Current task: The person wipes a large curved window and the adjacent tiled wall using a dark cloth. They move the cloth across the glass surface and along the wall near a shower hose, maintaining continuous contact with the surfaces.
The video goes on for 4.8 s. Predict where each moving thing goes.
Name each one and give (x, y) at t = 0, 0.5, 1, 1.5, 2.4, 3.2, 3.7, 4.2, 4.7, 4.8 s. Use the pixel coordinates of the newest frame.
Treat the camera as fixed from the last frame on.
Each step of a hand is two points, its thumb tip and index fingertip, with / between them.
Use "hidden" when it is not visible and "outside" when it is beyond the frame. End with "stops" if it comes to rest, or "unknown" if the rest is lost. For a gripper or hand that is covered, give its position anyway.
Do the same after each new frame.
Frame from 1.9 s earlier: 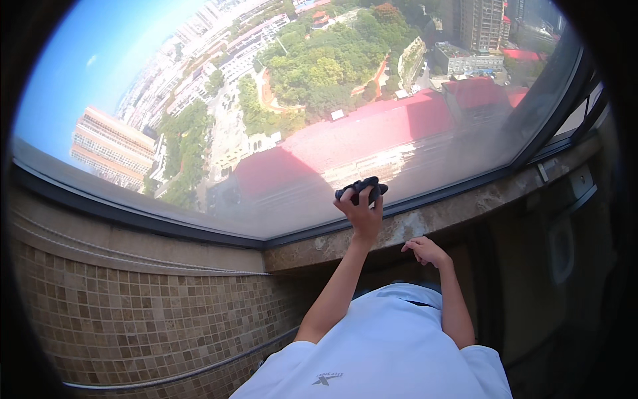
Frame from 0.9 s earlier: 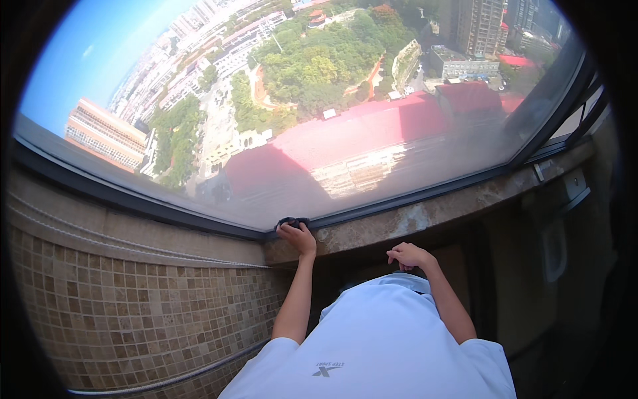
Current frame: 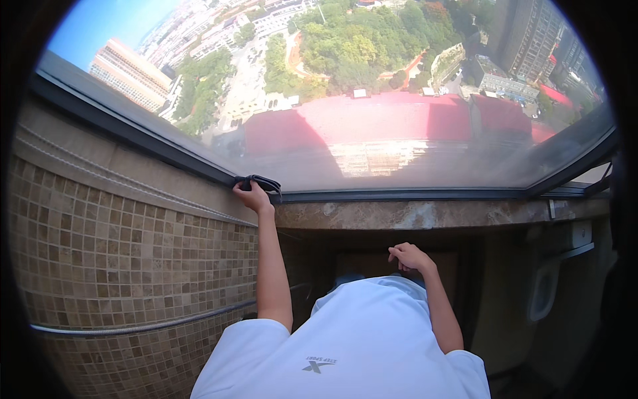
dark blue cloth: (259, 184) (402, 185) (464, 231) (481, 218) (293, 205) (362, 212) (470, 219) (394, 215) (400, 209) (357, 208)
left hand: (254, 179)/(243, 183) (388, 177)/(384, 180) (455, 213)/(462, 212) (394, 231)/(402, 230) (294, 264)/(303, 261) (309, 254)/(314, 252) (355, 260)/(361, 259) (354, 249)/(358, 247) (329, 242)/(336, 240) (318, 240)/(325, 239)
right hand: (391, 249)/(392, 262) (399, 262)/(396, 274) (490, 235)/(462, 228) (481, 222)/(479, 219) (288, 224)/(287, 216) (351, 227)/(355, 220) (449, 226)/(461, 211) (390, 238)/(389, 217) (380, 216)/(390, 199) (343, 221)/(347, 200)

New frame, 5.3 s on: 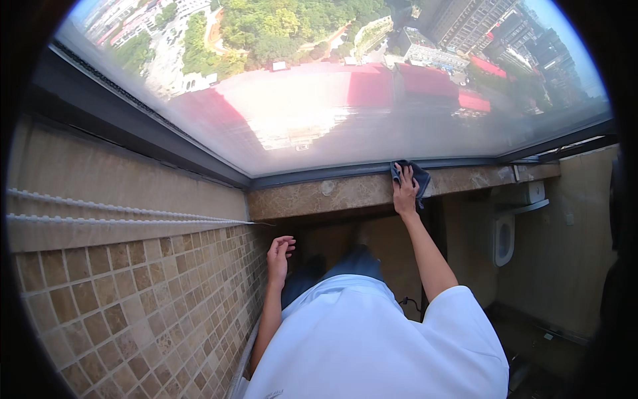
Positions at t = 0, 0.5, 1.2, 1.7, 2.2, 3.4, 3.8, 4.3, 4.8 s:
dark blue cloth: (411, 179) (305, 185) (272, 192) (375, 180) (276, 190) (403, 180) (268, 195) (422, 177) (293, 199)
left hand: (286, 242)/(292, 239) (278, 243)/(283, 239) (296, 255)/(301, 251) (293, 244)/(297, 239) (280, 243)/(285, 240) (303, 236)/(308, 233) (285, 250)/(290, 246) (320, 236)/(326, 234) (303, 239)/(308, 236)
right hand: (391, 183)/(395, 165) (301, 206)/(293, 187) (270, 211)/(259, 195) (366, 195)/(361, 173) (270, 207)/(262, 191) (391, 189)/(389, 173) (262, 209)/(252, 191) (413, 187)/(408, 172) (291, 221)/(282, 207)

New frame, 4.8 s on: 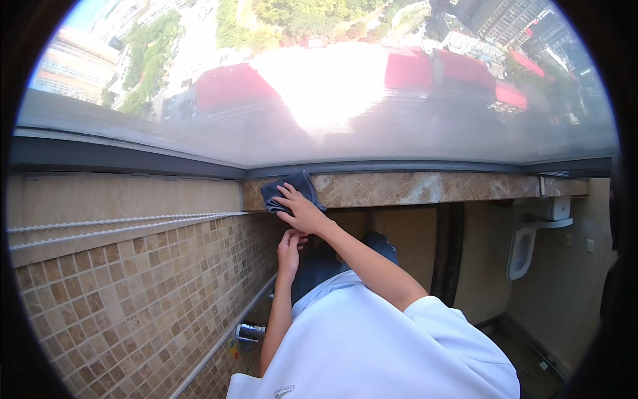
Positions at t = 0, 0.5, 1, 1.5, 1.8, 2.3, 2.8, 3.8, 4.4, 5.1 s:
dark blue cloth: (289, 191) (394, 189) (267, 192) (324, 192) (266, 194) (365, 192) (328, 190) (405, 195) (293, 195) (272, 192)
left hand: (297, 232)/(304, 230) (331, 227)/(337, 225) (272, 249)/(279, 246) (275, 234)/(280, 230) (262, 240)/(264, 236) (278, 254)/(283, 250) (297, 244)/(302, 240) (309, 238)/(307, 241) (269, 234)/(269, 235) (281, 258)/(281, 258)
right hand: (285, 213)/(278, 199) (382, 194)/(384, 175) (263, 207)/(253, 193) (307, 199)/(314, 179) (256, 210)/(249, 193) (345, 193)/(351, 177) (313, 203)/(310, 185) (385, 198)/(387, 181) (289, 211)/(277, 196) (265, 209)/(255, 191)

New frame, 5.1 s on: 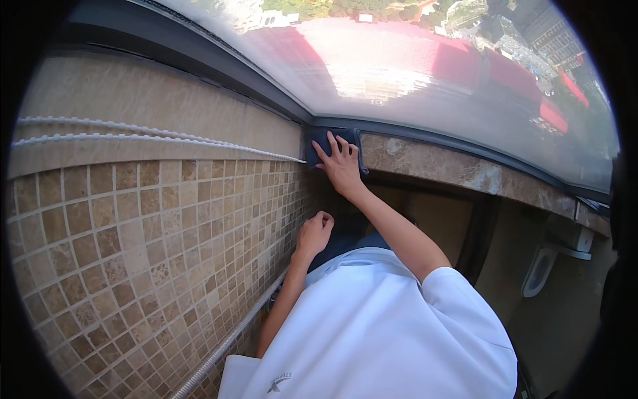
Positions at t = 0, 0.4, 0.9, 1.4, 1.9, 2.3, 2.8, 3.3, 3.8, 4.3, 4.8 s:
dark blue cloth: (333, 148) (409, 162) (343, 147) (432, 166) (438, 170) (323, 149) (410, 160) (323, 149) (472, 181) (346, 148) (469, 171)
white beaded blind cord: (159, 139) (159, 139) (159, 139) (159, 139) (159, 139) (159, 139) (166, 160) (192, 226) (280, 113) (217, 176) (303, 175)
left hand: (330, 219)/(329, 220) (352, 214)/(351, 213) (316, 216)/(316, 209) (319, 178)/(296, 168) (305, 185)/(289, 177) (305, 176)/(289, 165) (314, 177)/(300, 163) (313, 198)/(320, 198) (359, 175)/(365, 182) (319, 192)/(327, 200) (350, 177)/(355, 171)
right hand: (321, 164)/(316, 143) (396, 176)/(396, 153) (331, 164)/(324, 142) (424, 183)/(418, 161) (429, 184)/(424, 162) (309, 167)/(302, 150) (407, 174)/(401, 155) (315, 167)/(304, 149) (460, 191)/(464, 170) (336, 168)/(329, 149) (457, 178)/(460, 160)

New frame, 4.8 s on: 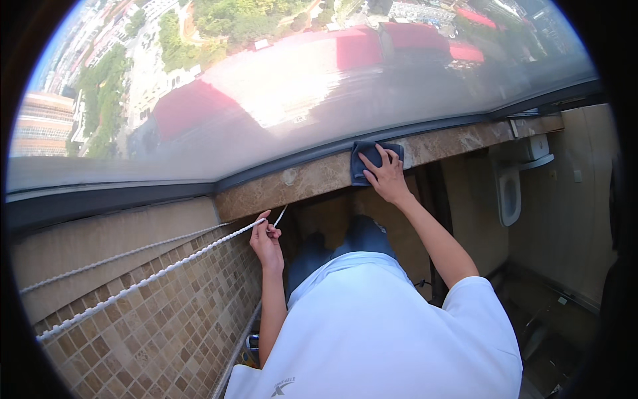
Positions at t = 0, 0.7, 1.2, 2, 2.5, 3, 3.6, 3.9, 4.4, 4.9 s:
dark blue cloth: (376, 162) (289, 190) (355, 171) (346, 185) (420, 155) (296, 87) (68, 205) (157, 200) (153, 208) (95, 230)
white beaded blind cord: (159, 273) (110, 273) (129, 291) (100, 357) (70, 314) (59, 360) hidden (18, 215) hidden hidden
left hand: (264, 220)/(267, 212) (237, 241)/(248, 239) (294, 219)/(291, 209) (287, 252)/(301, 254) (250, 252)/(278, 239) (214, 274)/(223, 258) (175, 239)/(151, 233) (182, 205)/(170, 202) (196, 251)/(212, 245) (200, 282)/(224, 287)
right hand: (367, 173)/(362, 156) (289, 206)/(272, 194) (355, 186)/(340, 174) (354, 168)/(333, 179) (429, 161)/(422, 137) (305, 125)/(304, 112) (99, 227)/(51, 220) (182, 204)/(142, 199) (168, 218)/(137, 205) (130, 242)/(79, 243)

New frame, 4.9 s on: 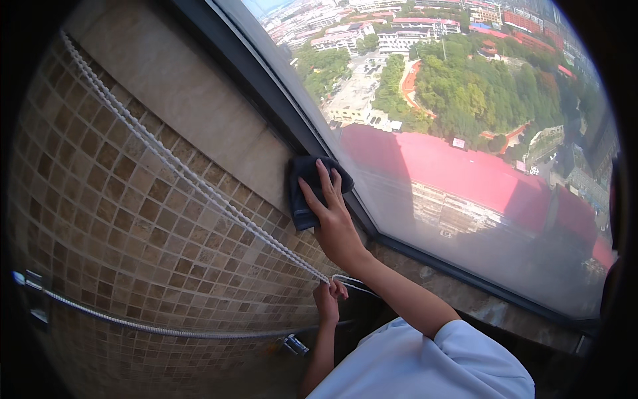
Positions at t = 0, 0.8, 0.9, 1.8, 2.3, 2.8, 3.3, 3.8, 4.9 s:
dark blue cloth: (316, 190) (299, 162) (292, 167) (366, 227) (350, 210) (326, 189) (319, 177) (344, 208) (365, 233)
white beaded blind cord: (194, 180) (258, 147) (259, 151) (224, 141) (208, 170) (189, 171) (203, 174) (219, 178) (206, 218)
left hand: (322, 277)/(331, 294) (328, 285)/(332, 304) (329, 288)/(333, 307) (333, 278)/(339, 300) (323, 266)/(333, 282) (328, 265)/(339, 264) (332, 269)/(341, 276) (337, 270)/(347, 279) (326, 285)/(337, 292)
right hand: (326, 217)/(301, 184) (321, 196)/(292, 154) (312, 193)/(276, 169) (363, 237)/(362, 223) (351, 221)/(351, 213) (333, 205)/(328, 188) (330, 200)/(322, 177) (347, 223)/(344, 208) (361, 242)/(365, 230)

